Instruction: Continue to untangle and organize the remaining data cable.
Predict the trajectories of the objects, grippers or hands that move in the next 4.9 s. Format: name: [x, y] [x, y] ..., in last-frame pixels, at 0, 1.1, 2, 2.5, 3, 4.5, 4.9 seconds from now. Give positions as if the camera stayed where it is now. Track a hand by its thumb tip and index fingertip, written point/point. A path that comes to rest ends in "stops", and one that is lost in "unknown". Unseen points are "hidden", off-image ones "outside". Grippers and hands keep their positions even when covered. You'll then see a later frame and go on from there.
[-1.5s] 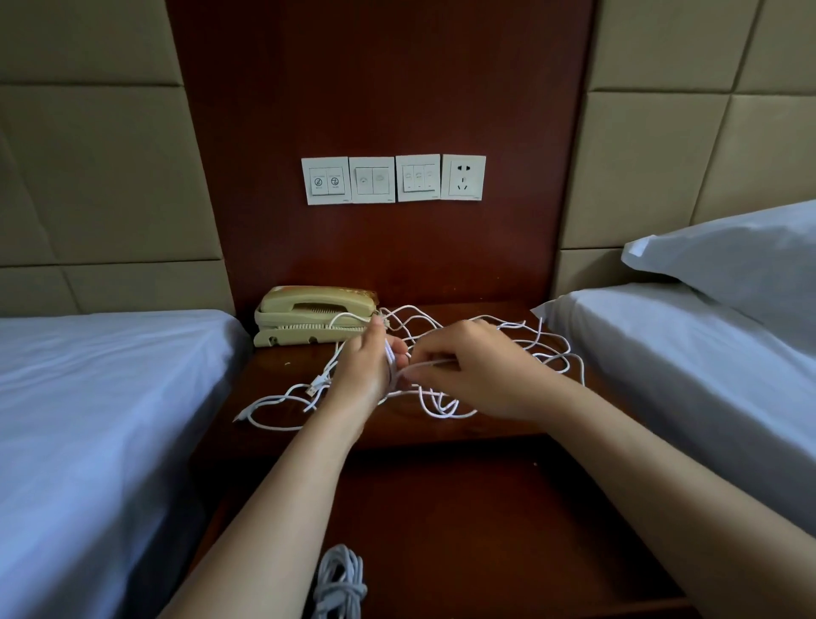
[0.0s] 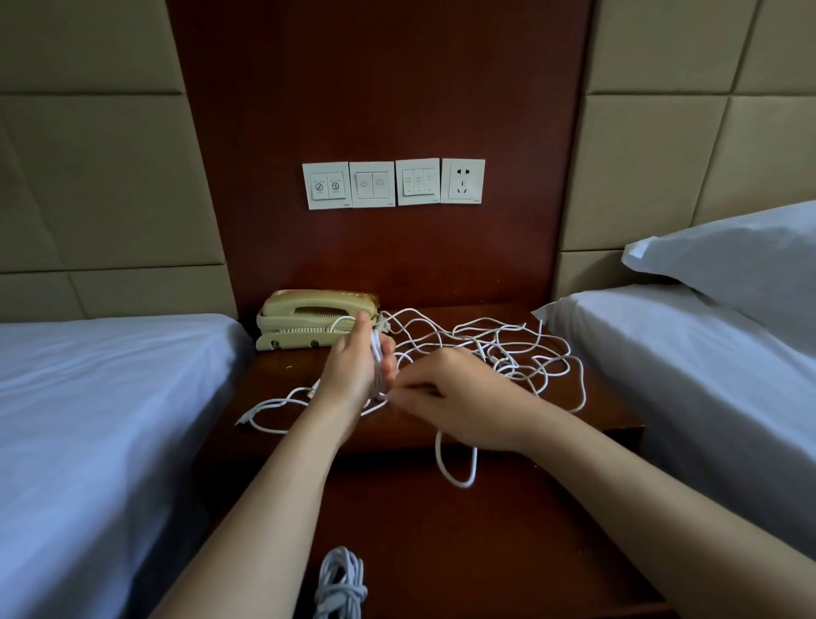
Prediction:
white data cable: [380, 364] [399, 354] [425, 389] [430, 391] [419, 406] [385, 356] [390, 366]
left hand: [364, 307]/[395, 353] [397, 323]/[389, 364] [440, 339]/[442, 376] [439, 325]/[440, 367] [398, 335]/[412, 364] [346, 310]/[344, 360] [370, 320]/[362, 368]
right hand: [388, 391]/[412, 413] [419, 386]/[437, 413] [428, 320]/[435, 367] [434, 321]/[455, 371] [401, 350]/[413, 380] [389, 387]/[398, 406] [390, 364]/[409, 381]

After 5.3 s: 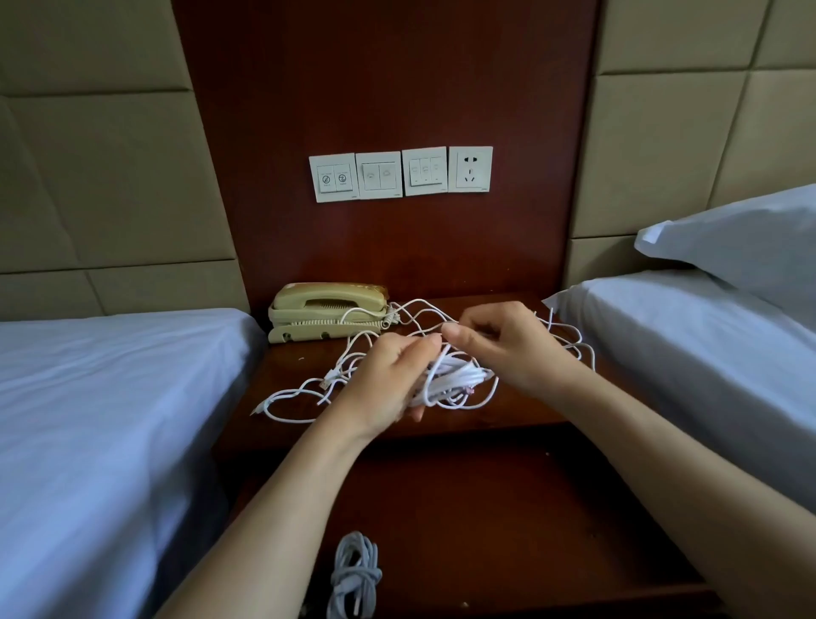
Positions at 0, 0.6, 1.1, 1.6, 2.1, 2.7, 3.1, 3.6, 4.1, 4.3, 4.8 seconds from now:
white data cable: [450, 379] [401, 352] [444, 367] [408, 340] [428, 340] [434, 334] [428, 342] [428, 354] [420, 351] [422, 342] [427, 347]
left hand: [435, 332]/[433, 383] [368, 305]/[368, 357] [416, 315]/[421, 378] [369, 310]/[375, 360] [403, 322]/[419, 357] [416, 324]/[427, 350] [408, 330]/[432, 337] [409, 344]/[434, 359] [410, 348]/[436, 349] [412, 344]/[435, 342] [407, 332]/[433, 347]
right hand: [440, 325]/[477, 356] [392, 378]/[413, 398] [430, 334]/[452, 369] [411, 350]/[431, 372] [427, 330]/[430, 331] [434, 328]/[434, 343] [426, 344]/[438, 366] [436, 346]/[439, 343] [418, 358]/[418, 358] [426, 348]/[427, 338] [423, 343]/[420, 358]

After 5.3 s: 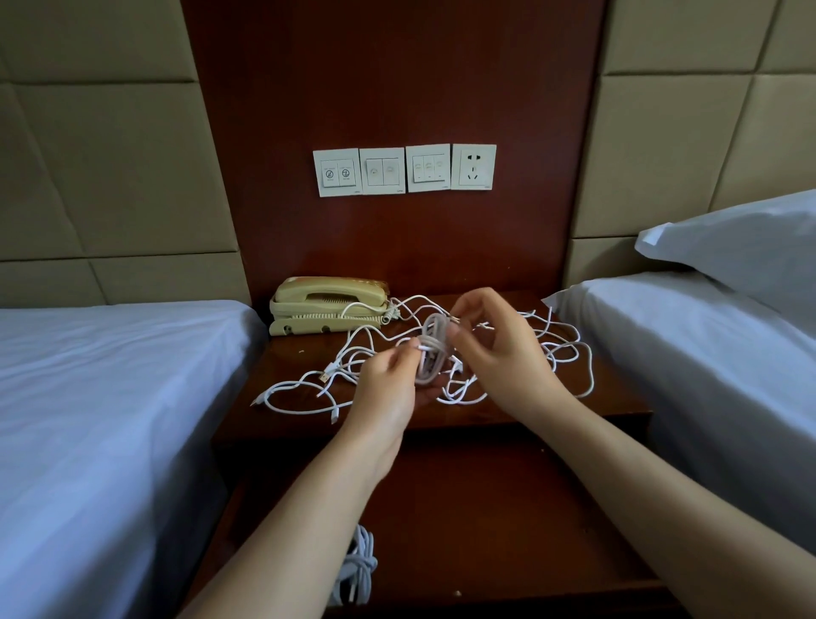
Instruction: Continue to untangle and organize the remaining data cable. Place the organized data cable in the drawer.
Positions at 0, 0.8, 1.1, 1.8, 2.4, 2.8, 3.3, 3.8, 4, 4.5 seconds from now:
white data cable: [432, 348] [410, 460] [399, 537] [391, 555] stops
white data cable: hidden hidden hidden hidden [366, 369] [349, 361] [369, 305] [420, 327] [437, 302] [416, 335]
left hand: [414, 337]/[440, 346] [420, 443]/[421, 440] [412, 527]/[405, 514] [397, 532]/[384, 506] [346, 367]/[333, 349] [326, 350]/[330, 356] [335, 301]/[355, 303] [403, 309]/[419, 321] [375, 304]/[394, 318] [338, 318]/[359, 332]
right hand: [444, 321]/[448, 316] [409, 417]/[412, 417] [393, 495]/[398, 490] [398, 510]/[402, 518] [447, 376]/[445, 349] [423, 379]/[427, 347] [429, 353]/[429, 340] [435, 294]/[409, 294] [469, 291]/[467, 321] [516, 318]/[524, 339]

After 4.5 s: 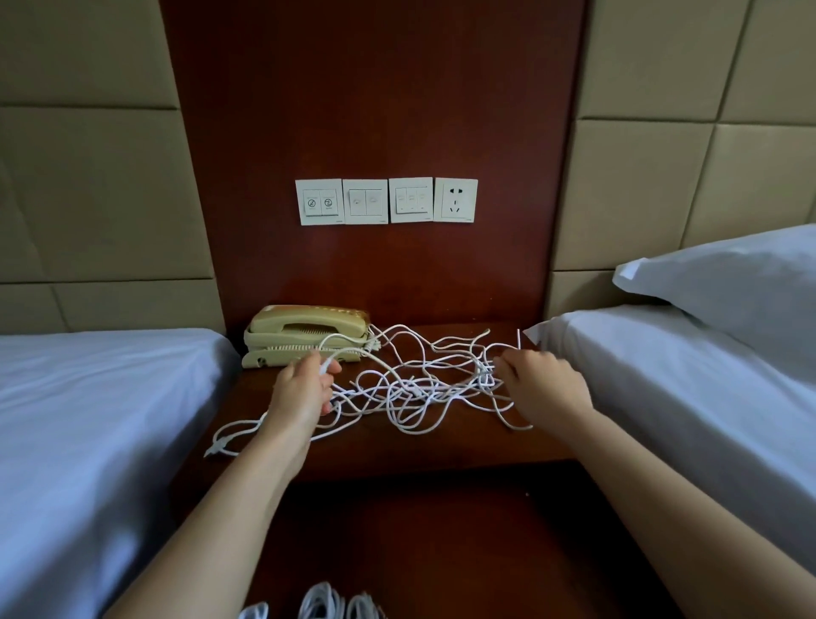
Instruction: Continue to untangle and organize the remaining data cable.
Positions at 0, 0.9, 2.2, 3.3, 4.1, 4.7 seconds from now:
white data cable: [395, 373] [393, 368] [375, 433] [389, 398] [356, 410] [395, 417]
left hand: [313, 354]/[335, 370] [375, 396]/[384, 412] [357, 348]/[368, 373] [408, 359]/[398, 405] [326, 348]/[357, 365] [383, 351]/[416, 411]
right hand: [498, 355]/[507, 377] [414, 355]/[429, 380] [377, 444]/[391, 459] [400, 361]/[404, 398] [372, 460]/[387, 469] [384, 368]/[408, 386]

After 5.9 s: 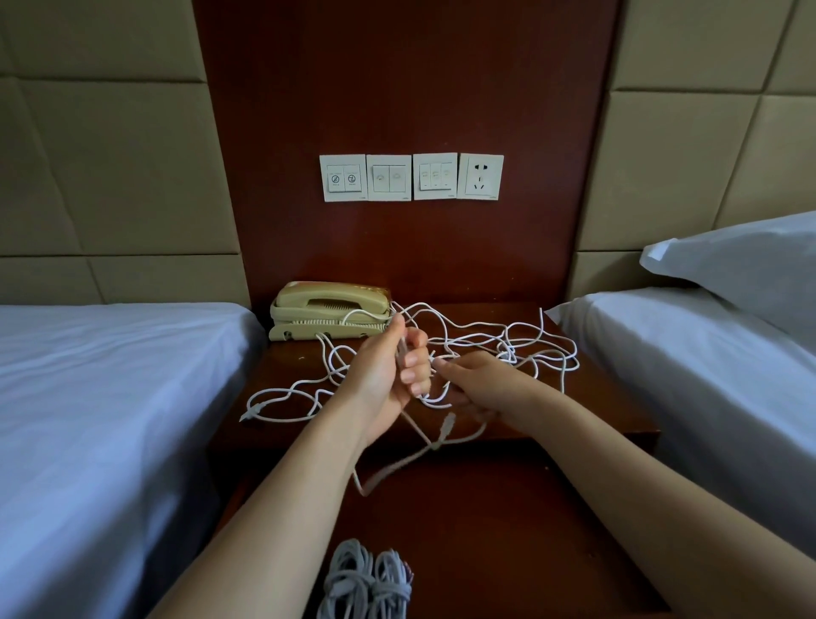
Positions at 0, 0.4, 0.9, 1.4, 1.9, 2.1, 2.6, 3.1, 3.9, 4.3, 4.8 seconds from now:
white data cable: [405, 364] [401, 370] [429, 378] [437, 352] [408, 351] [398, 362] [419, 381] [435, 367] [396, 345] [377, 379] [403, 404]
left hand: [401, 310]/[422, 344] [384, 313]/[396, 330] [430, 331]/[445, 364] [441, 310]/[445, 362] [403, 296]/[415, 328] [385, 295]/[401, 325] [418, 317]/[436, 370] [431, 312]/[451, 373] [394, 308]/[405, 340] [348, 310]/[372, 341] [415, 357]/[423, 401]
right hand: [431, 356]/[440, 394] [414, 388]/[413, 423] [426, 331]/[445, 364] [440, 313]/[469, 349] [420, 376]/[426, 411] [413, 392]/[410, 420] [415, 337]/[443, 367] [428, 326]/[453, 357] [421, 363]/[436, 395] [394, 390]/[414, 419] [400, 387]/[415, 364]

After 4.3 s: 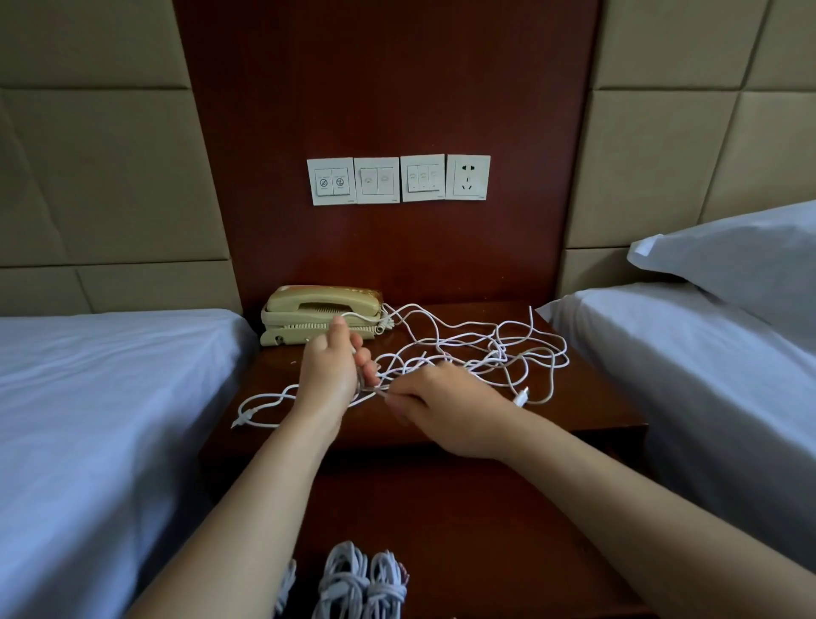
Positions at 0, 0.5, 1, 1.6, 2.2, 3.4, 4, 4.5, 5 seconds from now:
white data cable: [366, 382] [392, 405] [410, 412] [419, 373] [432, 377] [426, 399] [387, 340] [404, 329] [378, 339]
left hand: [336, 314]/[360, 344] [403, 359]/[411, 402] [412, 353]/[414, 379] [390, 314]/[409, 340] [405, 314]/[419, 369] [412, 361]/[407, 403] [378, 335]/[385, 354] [377, 307]/[399, 360] [361, 312]/[394, 338]
right hand: [383, 392]/[404, 420] [389, 389]/[403, 365] [395, 370]/[436, 385] [409, 326]/[438, 368] [437, 310]/[463, 346] [399, 364]/[437, 386] [373, 363]/[404, 370] [399, 345]/[414, 369] [385, 374]/[379, 355]

